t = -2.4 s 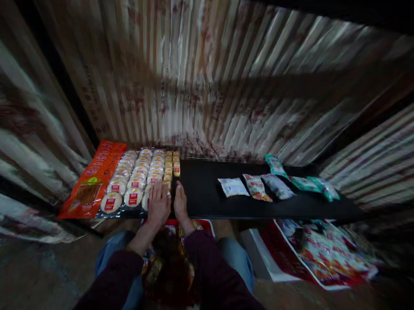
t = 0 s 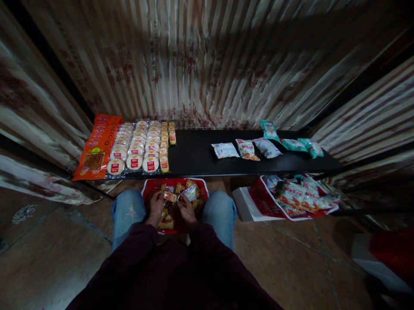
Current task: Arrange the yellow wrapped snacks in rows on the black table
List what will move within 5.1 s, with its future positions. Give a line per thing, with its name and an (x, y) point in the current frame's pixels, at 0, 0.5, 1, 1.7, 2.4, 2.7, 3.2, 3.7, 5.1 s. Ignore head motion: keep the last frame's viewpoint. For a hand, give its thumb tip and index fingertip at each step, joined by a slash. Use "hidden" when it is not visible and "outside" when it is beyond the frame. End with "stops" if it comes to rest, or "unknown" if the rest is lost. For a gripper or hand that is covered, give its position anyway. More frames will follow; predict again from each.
yellow wrapped snack with red label: (170, 197) (175, 196) (181, 198) (184, 194) (186, 189) (185, 190) (186, 189) (183, 189) (177, 192)
left hand: (163, 193)/(164, 192) (168, 197)/(167, 192) (177, 204)/(174, 202) (183, 201)/(180, 200) (183, 198)/(180, 196) (184, 199)/(180, 196) (182, 199)/(180, 195) (183, 199)/(185, 191) (178, 196)/(178, 191)
right hand: (178, 202)/(178, 194) (185, 195)/(184, 193) unknown

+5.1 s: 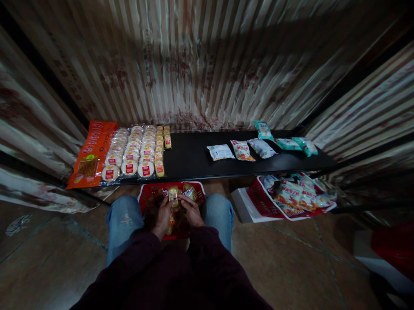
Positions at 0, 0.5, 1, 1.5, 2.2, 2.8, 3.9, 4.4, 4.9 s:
yellow wrapped snack with red label: (173, 196) (174, 199) (174, 199) (174, 197) (178, 196) (178, 182) (173, 154) (170, 147) (168, 145)
left hand: (174, 201)/(174, 196) (172, 203)/(174, 200) (171, 203)/(172, 200) (172, 202)/(172, 198) (177, 206)/(175, 197) (176, 194)/(176, 186) (176, 169)/(175, 161) (175, 158)/(175, 154) (174, 154)/(172, 151)
right hand: (182, 201)/(179, 196) (182, 200)/(179, 196) (182, 200)/(178, 198) (178, 202)/(175, 200) (180, 202)/(179, 197) (179, 189)/(179, 183) (175, 162)/(175, 159) (174, 156)/(173, 152) (173, 152)/(171, 149)

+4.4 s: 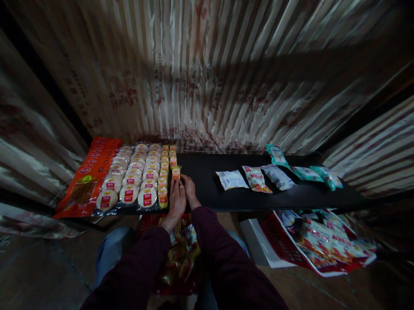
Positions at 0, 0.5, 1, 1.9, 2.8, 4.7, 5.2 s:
left hand: (180, 186)/(180, 180) (179, 181)/(177, 176) (179, 179)/(177, 173) (178, 178)/(177, 173) (186, 222)/(187, 211) (169, 252)/(174, 235) (174, 245)/(173, 227)
right hand: (179, 181)/(178, 176) (177, 177)/(176, 172) (177, 176)/(176, 169) (176, 174)/(176, 165) (185, 213)/(179, 204) (177, 245)/(175, 242) unknown

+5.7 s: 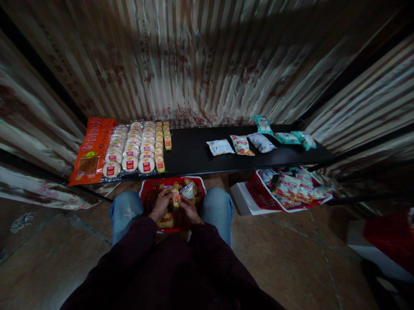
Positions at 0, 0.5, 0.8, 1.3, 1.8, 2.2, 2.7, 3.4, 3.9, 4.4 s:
yellow wrapped snack with red label: (176, 198) (178, 196) (179, 195) (176, 192) (175, 197) (174, 201) (174, 200) (178, 195) (182, 192) (183, 175)
left hand: (174, 193)/(174, 188) (173, 197)/(173, 192) (177, 201)/(178, 196) (178, 198)/(176, 194) (173, 199)/(173, 197) (172, 199)/(174, 197) (171, 199)/(173, 198) (177, 203)/(178, 196) (178, 201)/(177, 192) (178, 185)/(179, 180)

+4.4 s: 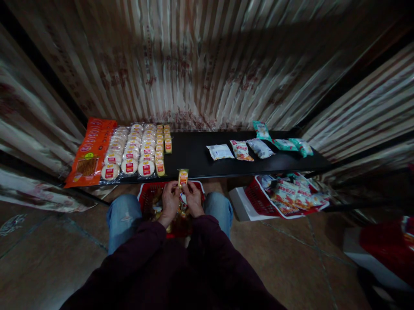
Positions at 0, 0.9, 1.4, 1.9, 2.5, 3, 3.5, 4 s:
yellow wrapped snack with red label: (183, 179) (177, 160) (172, 154) (171, 152) stops
left hand: (177, 189)/(179, 184) (178, 172)/(179, 166) (176, 162)/(177, 157) unknown

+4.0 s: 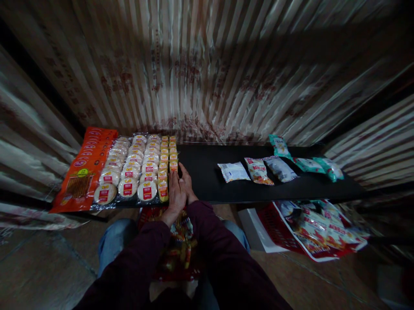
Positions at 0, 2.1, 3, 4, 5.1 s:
right hand: (176, 174)/(179, 163) (162, 220)/(161, 208) (170, 235)/(166, 223) (179, 236)/(177, 227) (166, 229)/(161, 219)

